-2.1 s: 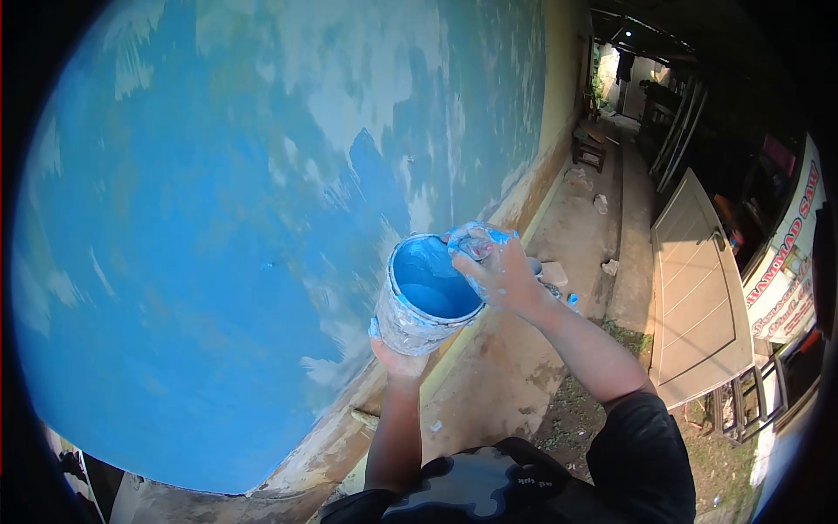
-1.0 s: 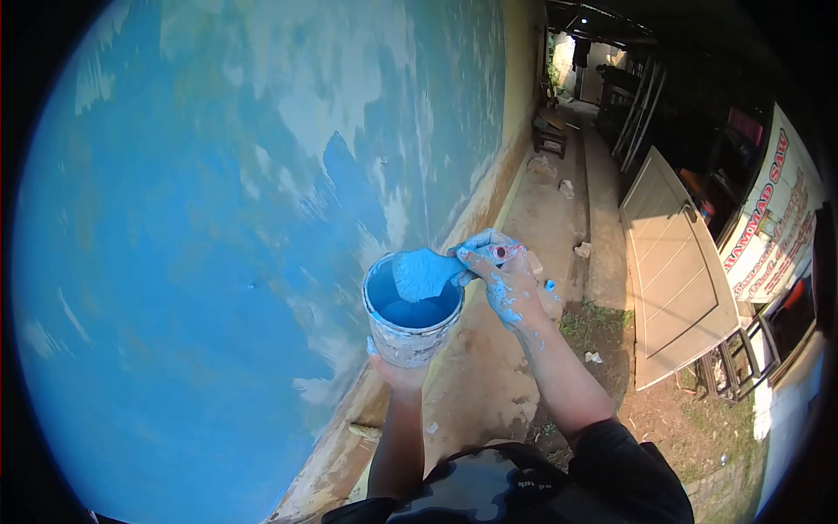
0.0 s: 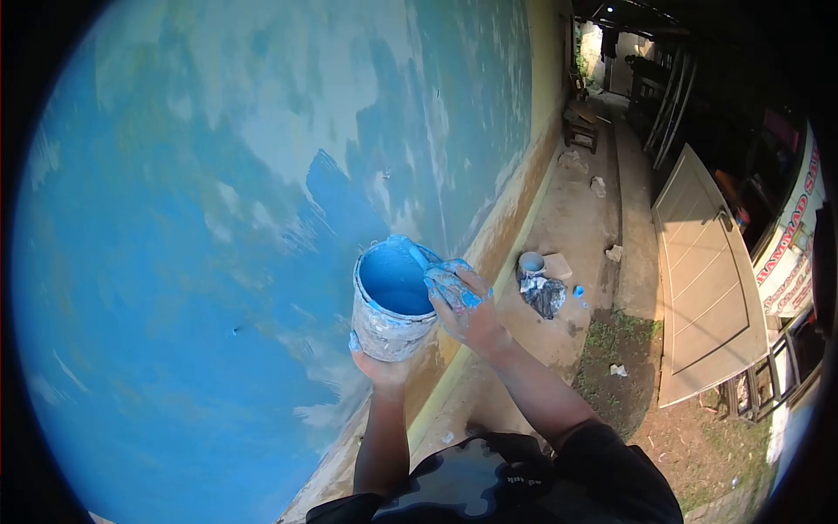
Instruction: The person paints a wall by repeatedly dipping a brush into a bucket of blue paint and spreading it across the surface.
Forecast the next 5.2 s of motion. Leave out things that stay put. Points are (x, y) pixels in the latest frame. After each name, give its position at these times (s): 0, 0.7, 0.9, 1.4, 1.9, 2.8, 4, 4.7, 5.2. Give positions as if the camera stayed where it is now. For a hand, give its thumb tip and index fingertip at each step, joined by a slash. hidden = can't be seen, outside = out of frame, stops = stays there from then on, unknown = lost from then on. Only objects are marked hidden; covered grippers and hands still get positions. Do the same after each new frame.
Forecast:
white bucket of blue paint: (394, 300) (387, 291) (386, 298) (391, 314) (386, 331) (376, 345) (389, 336) (383, 345) (368, 371)
paintbrush coated in blue paint: (432, 267) (414, 220) (418, 208) (422, 216) (439, 229) (426, 226) (461, 240) (445, 246) (428, 282)
left hand: (351, 332)/(373, 302) (350, 326)/(363, 294) (350, 337)/(360, 304) (364, 345)/(373, 316) (365, 360)/(376, 331) (348, 374)/(361, 346) (363, 365)/(376, 337) (360, 373)/(373, 346) (343, 398)/(358, 370)
right hand: (432, 293)/(429, 282) (418, 219)/(419, 218) (425, 197)/(428, 196) (437, 222)/(437, 216) (451, 226)/(448, 228) (440, 231)/(440, 229) (472, 237)/(471, 238) (450, 241)/(450, 244) (436, 279)/(435, 279)

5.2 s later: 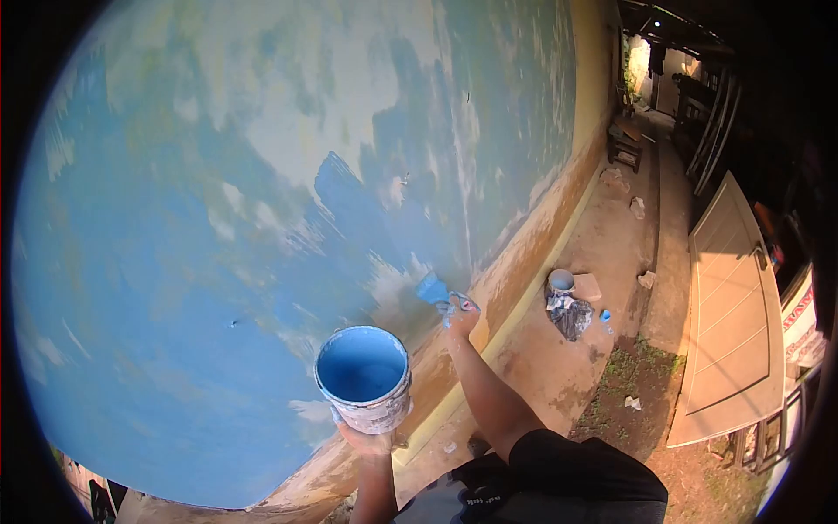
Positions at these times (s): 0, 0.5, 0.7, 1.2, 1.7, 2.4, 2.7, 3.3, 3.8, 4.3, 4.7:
white bucket of blue paint: (364, 379) (369, 386) (376, 382) (388, 388) (398, 391) (387, 358) (365, 370) (346, 394) (339, 399) stops
paintbrush coated in blue paint: (443, 295) (385, 254) (405, 342) (412, 389) (407, 396) (426, 338) (437, 292) (428, 312) (424, 318) (397, 294) (393, 275)
left hand: (334, 401)/(354, 376) (329, 409)/(345, 382) (327, 401)/(347, 378) (324, 401)/(340, 369) (339, 406)/(356, 383) (338, 385)/(358, 358) (329, 399)/(342, 372) (315, 420)/(330, 393) (310, 422)/(326, 396) unknown
right hand: (451, 292)/(450, 292) (413, 247)/(411, 242) (429, 317)/(428, 315) (409, 394)/(428, 388) (413, 407)/(417, 397) (432, 364)/(431, 353) (462, 297)/(460, 293) (434, 313)/(434, 310) (429, 318)/(431, 316) (409, 302)/(411, 300) (397, 277)/(398, 272)

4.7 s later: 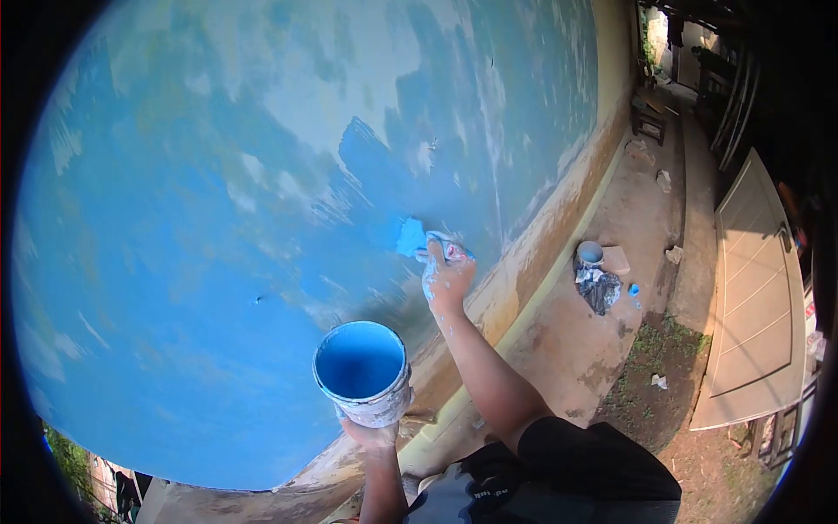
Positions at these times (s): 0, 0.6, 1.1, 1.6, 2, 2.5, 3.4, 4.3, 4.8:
white bucket of blue paint: (363, 373) (378, 354) (388, 344) (385, 346) (379, 355) (376, 364) (353, 392) (346, 416) (335, 433)
paintbrush coated in blue paint: (424, 242) (456, 242) (491, 269) (488, 265) (475, 258) (450, 221) (429, 305) (402, 333) (402, 354)
left hand: (340, 398)/(359, 370) (348, 378)/(366, 351) (356, 366)/(378, 341) (356, 368)/(377, 342) (350, 379)/(370, 353) (351, 387)/(374, 361) (326, 413)/(341, 390) (312, 425)/(333, 407) (307, 448)/(323, 428)
right hand: (428, 244)/(430, 240) (465, 239)/(463, 238) (490, 265)/(492, 263) (495, 261)/(496, 258) (485, 259)/(486, 255) (465, 226)/(466, 220) (436, 308)/(436, 305) (419, 341)/(419, 336) (411, 353)/(411, 349)

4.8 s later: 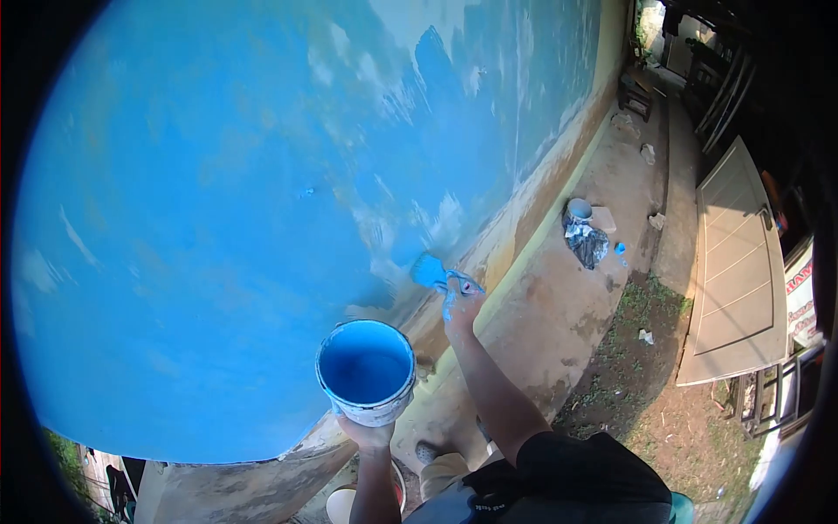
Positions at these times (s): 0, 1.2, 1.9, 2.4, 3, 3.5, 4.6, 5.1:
white bucket of blue paint: (367, 372) (346, 398) (350, 380) (348, 375) (379, 354) (394, 361) (384, 397) (347, 431)
paintbrush coated in blue paint: (439, 276) (424, 250) (390, 223) (385, 205) (440, 334) (449, 349) (441, 311) (420, 330)
left hand: (334, 395)/(353, 368) (327, 431)/(338, 398) (325, 413)/(336, 380) (320, 409)/(332, 374) (311, 386)/(321, 346) (319, 390)/(323, 341) (347, 430)/(361, 398) (323, 457)/(331, 433)
right hand: (449, 274)/(447, 272) (443, 251)/(442, 246) (406, 229)/(407, 219) (410, 206)/(406, 198) (454, 318)/(453, 306) (456, 350)/(461, 341) (460, 317)/(454, 312) (430, 329)/(429, 325)

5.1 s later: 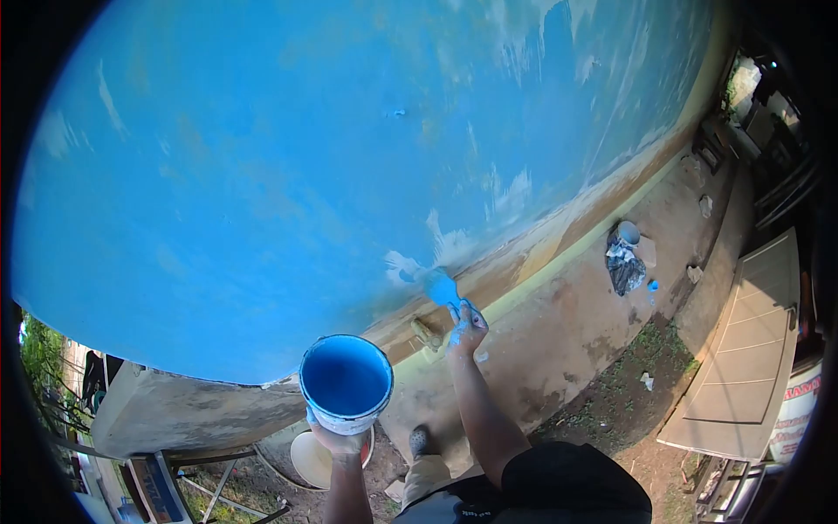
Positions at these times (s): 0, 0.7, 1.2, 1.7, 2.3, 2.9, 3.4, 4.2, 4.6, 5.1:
white bucket of blue paint: (346, 383) (319, 398) (326, 390) (324, 389) (372, 382) (364, 390) (360, 380) (374, 388) (358, 383) (343, 382)
paintbrush coated in blue paint: (452, 299) (442, 304) (427, 287) (420, 299) (427, 432) (393, 434) (409, 411) (447, 370) (429, 373) (393, 397)
left hand: (311, 403)/(328, 379) (284, 408)/(303, 388) (293, 398)/(314, 382) (290, 398)/(313, 379) (305, 380)/(333, 351) (287, 378)/(318, 348) (300, 384)/(328, 360) (319, 411)/(342, 383) (312, 405)/(333, 378) (296, 398)/(314, 374)
right hand: (463, 301)/(462, 296) (449, 307)/(449, 302) (436, 297)/(440, 291) (423, 308)/(428, 302) (453, 438)/(451, 426) (388, 450)/(400, 434) (429, 419)/(430, 405) (487, 371)/(472, 362) (463, 393)/(451, 378) (424, 424)/(410, 403)

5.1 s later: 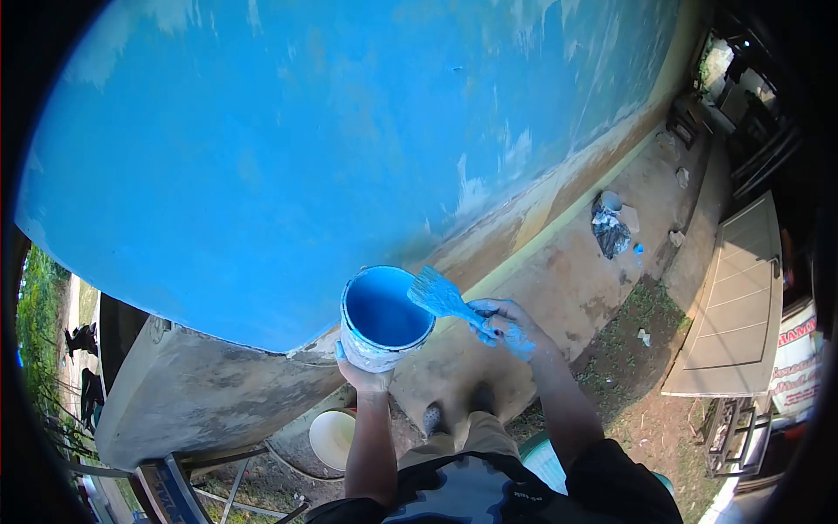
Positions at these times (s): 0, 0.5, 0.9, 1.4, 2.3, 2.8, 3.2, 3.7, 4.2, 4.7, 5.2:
white bucket of blue paint: (386, 318) (378, 339) (356, 358) (356, 359) (356, 348) (363, 342) (380, 331) (406, 312) (434, 290) (497, 240) (502, 238)
paintbrush coated in blue paint: (453, 303) (429, 251) (448, 263) (434, 275) (461, 259) (443, 266) (444, 262) (513, 220) (484, 237) (589, 213) (579, 218)
left hand: (339, 342)/(356, 315) (335, 355)/(353, 332) (317, 372)/(337, 351) (321, 372)/(340, 352) (326, 360)/(345, 342) (334, 357)/(352, 338) (353, 346)/(371, 324) unknown
right hand: (487, 320)/(467, 309) (438, 267)/(440, 261) (447, 277)/(452, 267) (440, 288)/(440, 281) (462, 276)/(464, 270) (451, 278)/(449, 268) (447, 278)/(447, 269) (510, 235)/(510, 227) (496, 246)/(490, 237) (614, 220)/(604, 204) (598, 229)/(587, 212)

